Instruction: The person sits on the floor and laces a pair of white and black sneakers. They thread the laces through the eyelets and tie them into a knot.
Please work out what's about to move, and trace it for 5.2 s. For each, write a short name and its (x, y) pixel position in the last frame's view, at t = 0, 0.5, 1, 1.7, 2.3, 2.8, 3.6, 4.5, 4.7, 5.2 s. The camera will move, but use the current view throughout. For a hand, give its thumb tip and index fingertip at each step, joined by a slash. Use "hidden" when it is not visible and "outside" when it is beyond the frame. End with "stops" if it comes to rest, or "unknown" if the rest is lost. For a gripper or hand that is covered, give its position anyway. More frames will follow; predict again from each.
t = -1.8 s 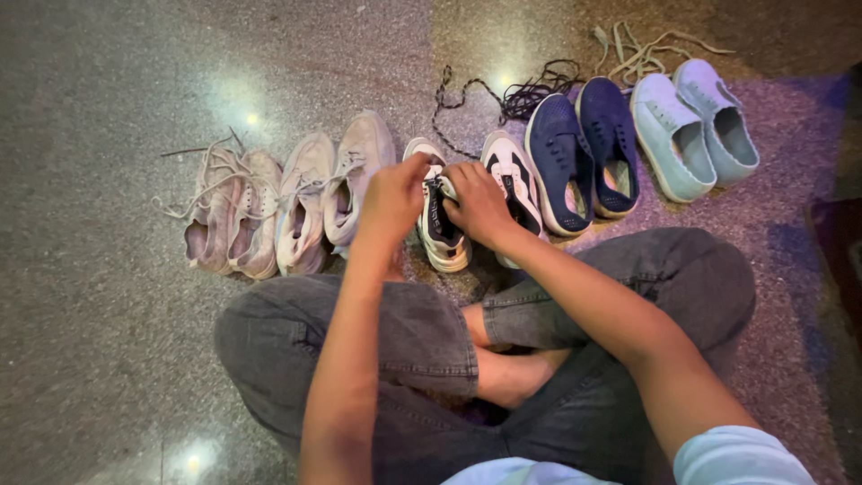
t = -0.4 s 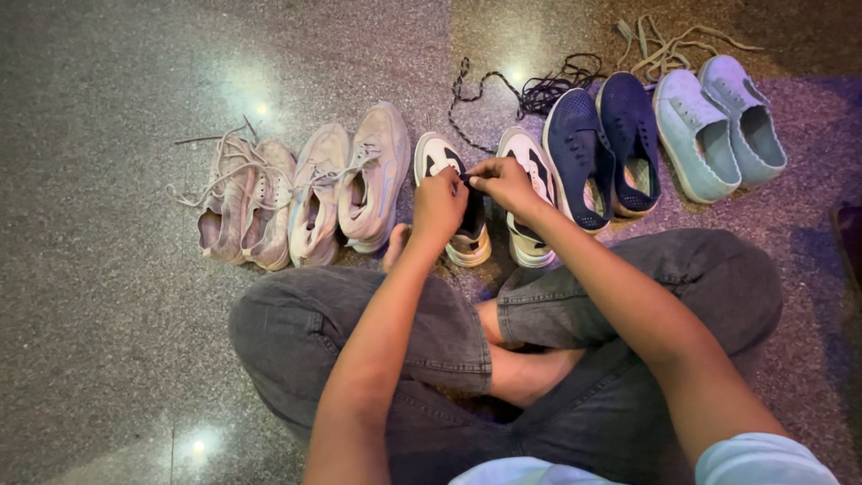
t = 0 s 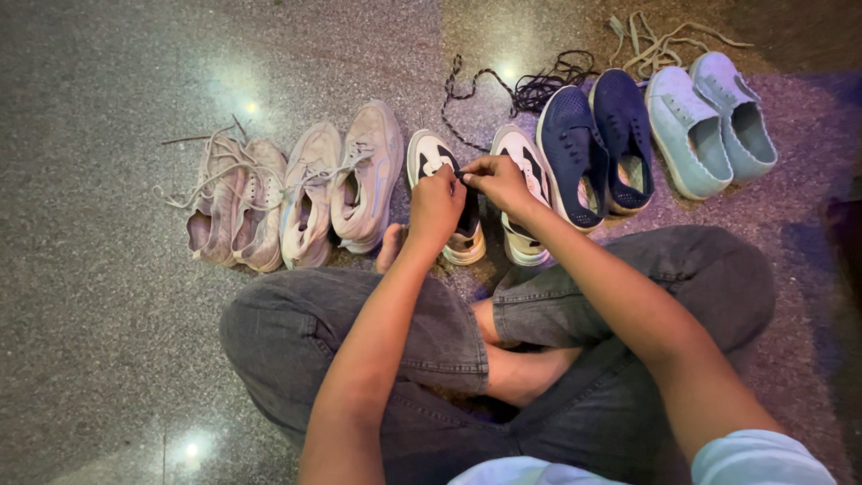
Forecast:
black speckled shoelace: (458, 174) (458, 174) (455, 172) (462, 169) (516, 147) (457, 172) (448, 182) (432, 178) (400, 164) (406, 207)
left hand: (459, 178)/(452, 182) (459, 178)/(451, 180) (459, 177)/(455, 181) (458, 192)/(439, 163) (448, 183)/(438, 184) (443, 187)/(442, 187) (444, 184)/(444, 184) (407, 167)/(397, 147) (346, 132)/(348, 114) (361, 248)/(364, 270)
right hand: (469, 179)/(465, 173) (468, 178)/(463, 176) (467, 178)/(463, 175) (480, 148)/(478, 151) (799, 26)/(786, 21) (475, 161)/(468, 144) (451, 189)/(455, 180) (457, 202)/(448, 159) stops

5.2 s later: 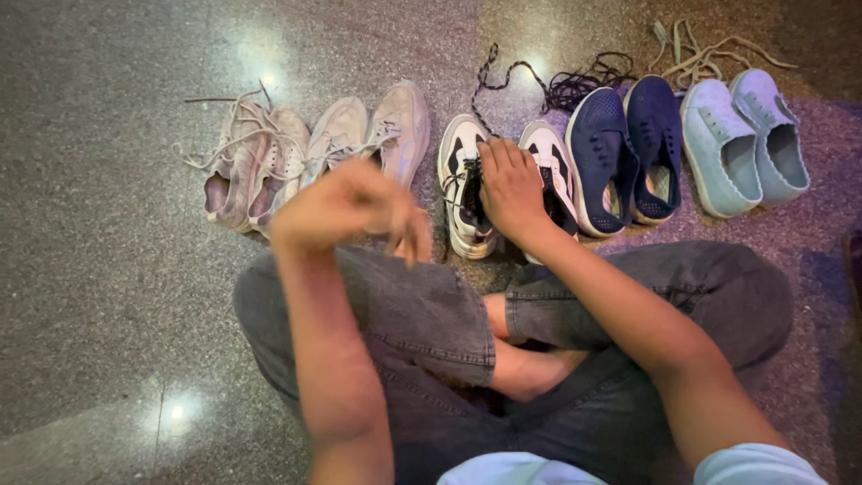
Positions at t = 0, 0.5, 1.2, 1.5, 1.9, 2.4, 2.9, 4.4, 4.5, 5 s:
black speckled shoelace: (454, 186) (462, 181) (478, 169) (481, 162) stops
left hand: (404, 223)/(403, 246) (451, 186)/(448, 179) (474, 181)/(488, 133) (477, 179)/(475, 178) (480, 177)/(466, 185) (486, 173)/(478, 179) (485, 172)/(480, 176) (479, 169)/(479, 164) stops
right hand: (488, 185)/(485, 143) (488, 183)/(482, 148) (491, 178)/(497, 173) (493, 176)/(497, 172) (495, 172)/(494, 171) stops

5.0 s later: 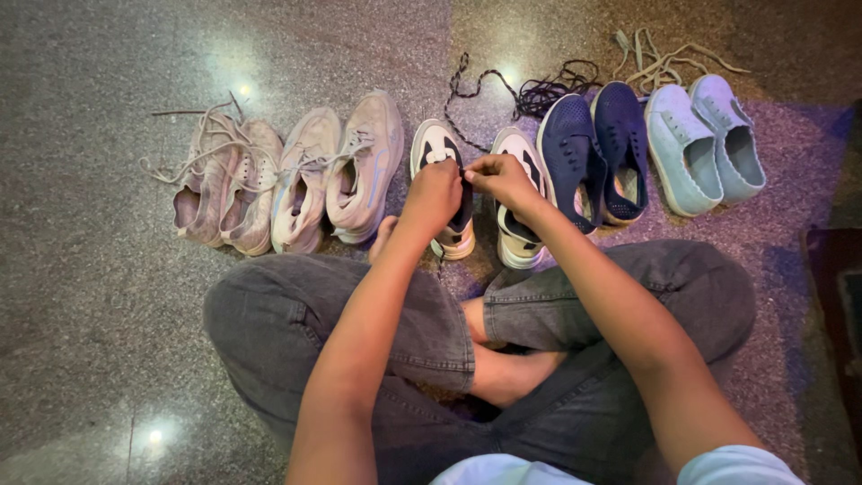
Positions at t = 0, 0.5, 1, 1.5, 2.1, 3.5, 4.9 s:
white and black sneaker: (443, 189) (441, 189) (439, 191) (440, 191) (440, 187) (457, 171) (455, 169)
black speckled shoelace: (455, 167) (459, 170) (458, 171) (456, 171) (474, 156) (463, 153) (462, 154)
left hand: (458, 176)/(452, 177) (457, 175)/(452, 173) (452, 178)/(453, 172) (454, 180)/(453, 171) (457, 177)/(454, 168) (453, 154)/(454, 148) (453, 156)/(455, 147)
right hand: (467, 174)/(465, 174) (470, 173)/(464, 174) (465, 173)/(461, 175) (462, 178)/(458, 177) (522, 113)/(520, 118) (476, 144)/(474, 136) (472, 149)/(467, 145)

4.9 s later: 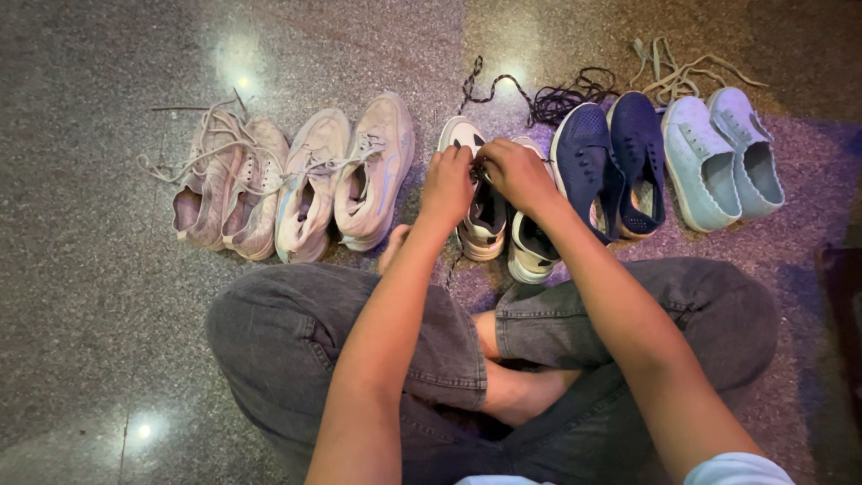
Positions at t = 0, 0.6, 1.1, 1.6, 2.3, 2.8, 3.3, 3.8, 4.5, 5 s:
black speckled shoelace: (475, 168) (479, 169) (477, 169) (478, 171) (480, 170) (483, 173) (481, 177) (485, 161) (501, 145) (490, 150)
left hand: (465, 169)/(467, 161) (465, 167)/(466, 162) (468, 170)/(467, 167) (466, 171)/(466, 160) (468, 177)/(473, 169) (473, 170)/(468, 165) (453, 197)/(453, 192) (462, 161)/(454, 172) (497, 155)/(494, 133) (481, 138)/(482, 138)
right hand: (486, 165)/(481, 160) (492, 161)/(494, 151) (489, 168)/(488, 160) (492, 164)/(491, 159) (497, 173)/(493, 164) (494, 172)/(493, 161) (510, 179)/(516, 176) (513, 158)/(522, 162) (502, 136)/(501, 151) (486, 164)/(487, 162)

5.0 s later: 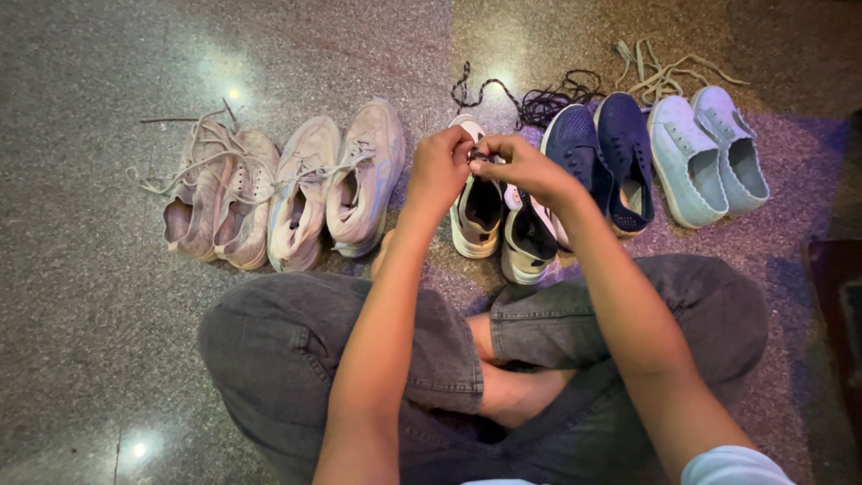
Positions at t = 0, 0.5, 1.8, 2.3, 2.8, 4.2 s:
black speckled shoelace: (477, 155) (481, 148) (465, 160) (462, 164) (462, 160) (463, 176)
left hand: (467, 143)/(468, 143) (463, 154)/(458, 154) (451, 158)/(456, 162) (460, 145)/(467, 148) (462, 142)/(472, 153) (464, 163)/(468, 153)
right hand: (473, 168)/(474, 167) (545, 101)/(538, 112) (498, 145)/(496, 147) (481, 179)/(480, 180) (478, 161)/(481, 154) (473, 172)/(466, 178)

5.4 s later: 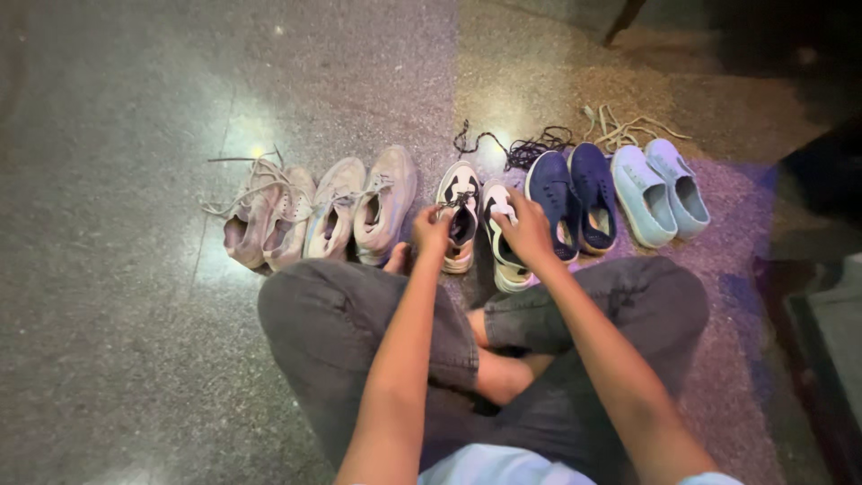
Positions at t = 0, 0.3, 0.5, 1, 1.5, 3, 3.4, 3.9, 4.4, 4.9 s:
white and black sneaker: (457, 217) (444, 210) (452, 225) (426, 217) (433, 208) stops
black speckled shoelace: (478, 141) (478, 141) (478, 141) (478, 141) (478, 141) (550, 71) (576, 171) (572, 169) (576, 180) (570, 178)
left hand: (452, 205)/(443, 199) (464, 247)/(464, 231) (469, 262)/(475, 245) (450, 256)/(453, 238) (442, 234)/(406, 217) (468, 200)/(461, 200) (507, 218)/(495, 204) (506, 226)/(500, 211) (503, 222)/(496, 210) (499, 221)/(494, 208)
right hand: (494, 216)/(507, 191) (535, 284)/(524, 277) (535, 315)/(524, 309) (522, 332)/(516, 333) (517, 335)/(511, 337) (672, 49)/(665, 57) (549, 167)/(548, 157) (515, 204)/(515, 197) (512, 203)/(513, 199) (508, 208)/(507, 205)

